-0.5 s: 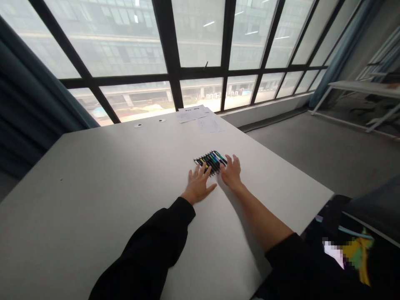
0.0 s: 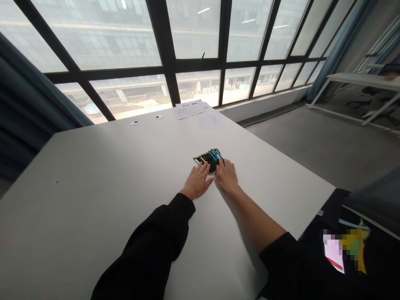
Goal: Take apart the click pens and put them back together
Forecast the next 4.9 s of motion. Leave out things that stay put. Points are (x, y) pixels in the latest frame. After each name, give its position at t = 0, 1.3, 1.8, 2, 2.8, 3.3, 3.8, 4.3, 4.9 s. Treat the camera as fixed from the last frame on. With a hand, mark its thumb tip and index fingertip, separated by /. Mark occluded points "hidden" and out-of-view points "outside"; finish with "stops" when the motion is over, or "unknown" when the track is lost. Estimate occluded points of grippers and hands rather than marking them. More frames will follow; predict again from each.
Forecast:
green click pen with black grip: (220, 156) hidden hidden hidden hidden hidden hidden (168, 198) (168, 198)
row of assorted click pens: (209, 161) (208, 163) (201, 169) (198, 172) (170, 206) (159, 206) (154, 208) stops
left hand: (213, 178)/(211, 165) (221, 178)/(222, 159) (214, 186)/(215, 166) (211, 191)/(212, 170) (181, 242)/(183, 203) (166, 233)/(172, 204) (163, 230)/(163, 205) (198, 233)/(199, 226) (186, 295)/(186, 238)
right hand: (215, 168)/(218, 160) (218, 166)/(220, 162) (211, 173)/(213, 168) unknown

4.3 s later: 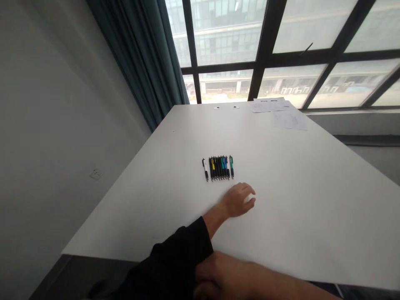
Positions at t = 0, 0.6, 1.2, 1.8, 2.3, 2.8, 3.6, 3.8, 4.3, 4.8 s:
green click pen with black grip: (232, 167) (232, 167) (232, 167) (232, 167) (232, 167) (232, 167) (253, 177) (248, 175) (245, 171) (250, 170)
left hand: (252, 199)/(254, 196) (232, 228)/(241, 197) (232, 223)/(239, 196) (232, 224)/(239, 195) (232, 224)/(240, 195) (238, 196)/(234, 189) (245, 179)/(245, 180) (245, 177)/(244, 176) (240, 167)/(242, 168) (239, 168)/(239, 166)
right hand: (199, 296)/(204, 296) (258, 225)/(246, 195) (257, 226)/(245, 193) (257, 225)/(245, 193) (257, 226)/(245, 193) (256, 219)/(246, 192) (264, 176)/(262, 170) (259, 174)/(257, 176) (258, 180)/(259, 185) (267, 173)/(266, 176)

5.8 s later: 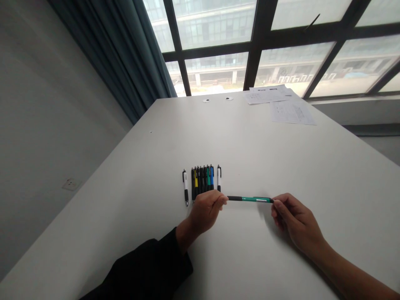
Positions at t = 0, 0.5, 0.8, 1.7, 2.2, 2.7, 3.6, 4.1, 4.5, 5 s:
green click pen with black grip: (249, 199) (249, 204) (249, 205) (236, 221) (242, 223) (241, 221) (236, 219) (234, 220) (226, 217) (226, 218)
silver pen tip cone: hidden hidden hidden (242, 192) (249, 208) (255, 223) (255, 223) (255, 223) (256, 221) (255, 207)
left hand: (225, 195)/(224, 207) (225, 198)/(221, 213) (225, 198)/(220, 215) (245, 206)/(246, 210) (254, 230)/(253, 220) (254, 231)/(245, 230) (250, 226)/(243, 229) (253, 228)/(241, 228) (246, 221)/(235, 222) (245, 223)/(235, 224)
right hand: (273, 201)/(272, 209) (274, 202)/(280, 221) (274, 202)/(280, 222) (267, 237)/(265, 251) (258, 222)/(266, 241) (256, 222)/(259, 232) (260, 226)/(256, 230) (258, 227)/(256, 231) (261, 223)/(258, 224) (264, 213)/(256, 210)

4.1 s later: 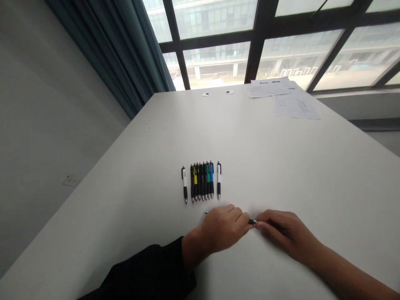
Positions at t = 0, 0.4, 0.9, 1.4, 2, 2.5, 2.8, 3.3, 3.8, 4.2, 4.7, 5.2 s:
green click pen with black grip: (234, 218) (226, 215) (226, 216) (225, 216) (224, 217) (222, 216) (222, 217) (222, 215) (218, 204) (253, 224) (269, 229) (262, 222)
silver pen tip cone: (256, 222) (257, 219) (256, 205) stops
thin ink refill: hidden hidden hidden hidden (253, 222) (252, 220) (252, 220) (255, 218) (260, 210) stops
left hand: (254, 227)/(242, 226) (247, 219)/(235, 220) (245, 221)/(235, 222) (250, 224)/(242, 222) (244, 221)/(242, 226) (241, 219)/(238, 225) (242, 219)/(238, 225) (245, 220)/(241, 222) (237, 210)/(243, 203) (261, 230)/(265, 223) (283, 236)/(275, 238) (237, 219)/(229, 227)
right hand: (259, 226)/(257, 230) (262, 222)/(259, 223) (265, 211)/(257, 208) (263, 224)/(256, 216) (263, 226)/(261, 229) (272, 205)/(270, 208) (270, 205)/(264, 205) (269, 221)/(263, 223) (276, 211)/(273, 215) (276, 205)/(273, 208) (274, 203)/(274, 208) (277, 204)/(276, 208)

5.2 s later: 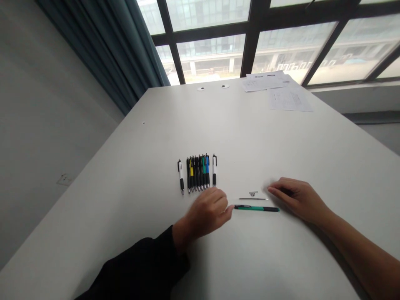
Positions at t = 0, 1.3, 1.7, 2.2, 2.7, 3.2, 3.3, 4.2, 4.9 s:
green click pen with black grip: (256, 208) (256, 210) (230, 200) (242, 214) (244, 217) (246, 217) (247, 219) (247, 217) (244, 215)
thin ink refill: (252, 199) (257, 201) (264, 185) (273, 188) (275, 191) (271, 201) hidden hidden hidden
left hand: (232, 206)/(224, 214) (247, 210)/(248, 209) (229, 208)/(234, 205) (241, 226)/(243, 222) (242, 230)/(245, 225) (243, 228)/(246, 223) (243, 231)/(246, 224) (244, 231)/(247, 223) (242, 227)/(245, 222)
right hand: (270, 191)/(270, 195) (268, 205)/(269, 209) (271, 192)/(274, 197) (292, 186)/(289, 186) (290, 181)/(289, 184) (273, 202)/(270, 200) (268, 211)/(262, 207) (267, 208)/(265, 207) (264, 192)/(261, 194)

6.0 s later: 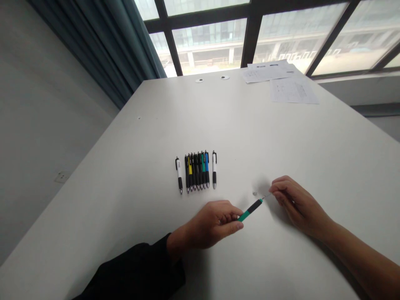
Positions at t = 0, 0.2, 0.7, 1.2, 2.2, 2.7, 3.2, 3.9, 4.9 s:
silver pen tip cone: (254, 193) (254, 193) (254, 193) (254, 193) (254, 193) (267, 192) (265, 199) (266, 201) (267, 204)
right hand: (277, 193)/(271, 195) (277, 192)/(272, 195) (275, 194)/(270, 195) (274, 195)/(270, 197) (271, 197)/(257, 186) (268, 194)/(265, 193) (268, 202)/(264, 198) (268, 202)/(264, 201) (266, 205)/(268, 210)

